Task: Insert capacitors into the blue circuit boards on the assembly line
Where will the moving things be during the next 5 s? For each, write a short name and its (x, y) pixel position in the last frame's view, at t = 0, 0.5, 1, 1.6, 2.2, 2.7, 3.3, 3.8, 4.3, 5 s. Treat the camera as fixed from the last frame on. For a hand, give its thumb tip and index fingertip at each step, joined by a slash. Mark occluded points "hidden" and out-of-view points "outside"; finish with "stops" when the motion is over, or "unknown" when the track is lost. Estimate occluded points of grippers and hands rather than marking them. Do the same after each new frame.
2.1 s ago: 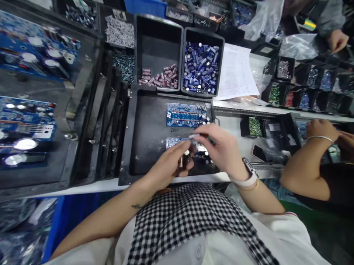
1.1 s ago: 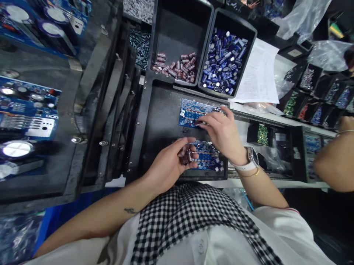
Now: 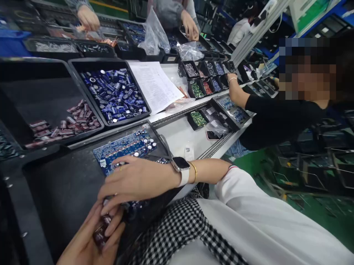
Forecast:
handful of brown capacitors: (111, 214) (114, 207) (108, 219) (106, 218) (106, 216) (106, 215) (109, 221) (106, 228) (105, 226) (122, 231)
right hand: (105, 196)/(102, 186) (106, 170)/(106, 170) (106, 176)/(109, 176) (104, 176)/(107, 173) (106, 164)/(95, 173) (104, 169)/(98, 175) (106, 174)/(108, 174) (104, 177)/(108, 175) (91, 168)/(94, 165) (108, 157)/(111, 155)

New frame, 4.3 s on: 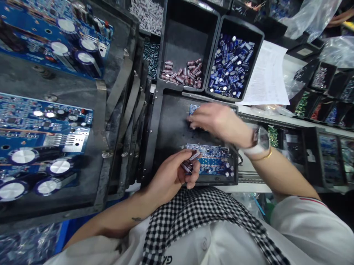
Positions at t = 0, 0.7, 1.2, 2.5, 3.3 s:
handful of brown capacitors: (190, 162) (200, 176) (209, 214) (198, 206) hidden
left hand: (194, 152)/(197, 158) (208, 171)/(210, 173) (219, 207)/(222, 214) (197, 197)/(206, 208) (191, 192)/(202, 200)
right hand: (195, 115)/(192, 113) (220, 116)/(217, 116) (219, 174)/(213, 169) (207, 177)/(202, 175) (197, 180)/(190, 178)

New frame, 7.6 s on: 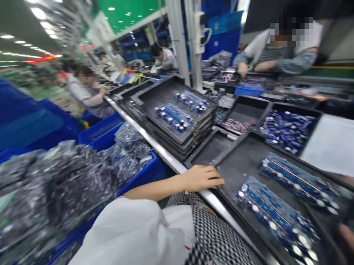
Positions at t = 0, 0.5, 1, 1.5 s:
black tray with two populated blue circuit boards: (279, 199) (248, 175) (225, 157) (228, 157)
left hand: (218, 189)/(221, 182) (205, 179)/(209, 174) (196, 166)/(201, 164) (196, 166)/(202, 163)

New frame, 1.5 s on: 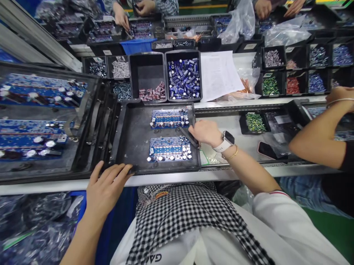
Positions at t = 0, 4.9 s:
black tray with two populated blue circuit boards: (157, 137) (80, 141)
left hand: (129, 173)/(132, 166) (130, 48)/(140, 65)
right hand: (190, 127)/(196, 131) (156, 63)/(155, 62)

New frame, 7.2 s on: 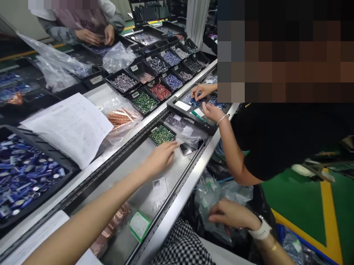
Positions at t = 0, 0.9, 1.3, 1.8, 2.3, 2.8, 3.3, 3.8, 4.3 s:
black tray with blue boards, paper slips and green marker: (200, 107) (193, 114) (152, 166) (117, 211) outside (69, 256) stops
handful of small dark capacitors: hidden hidden hidden hidden (166, 147) (138, 186) (95, 247) outside outside
left hand: (174, 152)/(181, 146) (195, 136)/(198, 133) (127, 225)/(143, 209) unknown
right hand: (208, 218)/(212, 224) (197, 187)/(195, 190) (182, 130)/(183, 130) (175, 97)/(174, 99) (159, 138)/(163, 145) outside outside outside (76, 232)/(74, 234)

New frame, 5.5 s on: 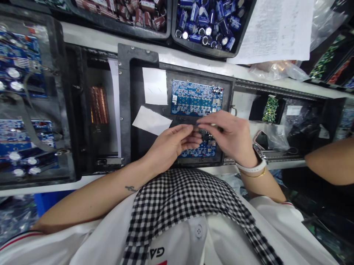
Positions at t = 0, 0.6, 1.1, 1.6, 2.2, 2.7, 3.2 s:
handful of small dark capacitors: (196, 130) (183, 131) (176, 133) (175, 133) (175, 133) hidden hidden
left hand: (193, 128)/(198, 131) (183, 129)/(187, 128) (179, 126)/(174, 133) (176, 130)/(184, 126) (174, 139)/(181, 123) (197, 173)/(202, 178) (199, 175)/(201, 177)
right hand: (203, 125)/(195, 123) (200, 109)/(195, 110) (193, 123)/(185, 114) (187, 108)/(182, 107) (184, 130)/(174, 123) (212, 159)/(207, 155) (210, 158)/(207, 154)

